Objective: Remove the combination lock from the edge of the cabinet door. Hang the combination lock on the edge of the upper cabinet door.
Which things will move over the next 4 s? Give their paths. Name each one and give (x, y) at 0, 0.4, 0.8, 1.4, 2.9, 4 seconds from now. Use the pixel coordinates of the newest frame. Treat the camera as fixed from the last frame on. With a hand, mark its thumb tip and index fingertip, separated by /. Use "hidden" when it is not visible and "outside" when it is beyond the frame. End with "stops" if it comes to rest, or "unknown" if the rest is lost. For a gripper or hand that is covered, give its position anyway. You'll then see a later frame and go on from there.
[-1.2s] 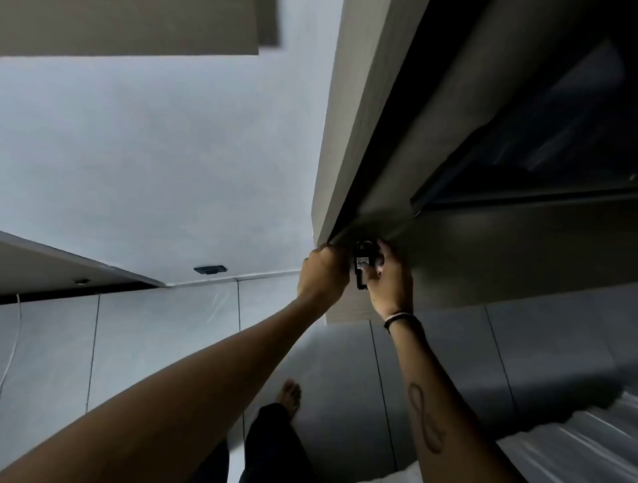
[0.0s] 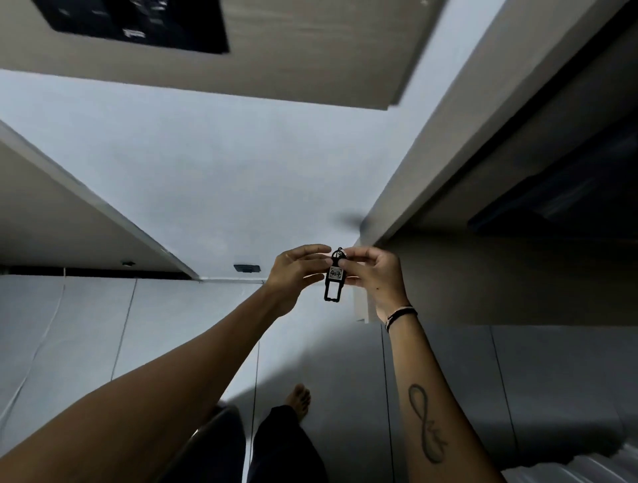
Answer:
small black combination lock: (336, 275) (218, 222) (41, 90) hidden outside outside
left hand: (330, 266)/(331, 256) (203, 216)/(212, 203) (14, 73)/outside unknown
right hand: (341, 264)/(343, 257) (220, 207)/(227, 193) (45, 56)/(54, 31) unknown

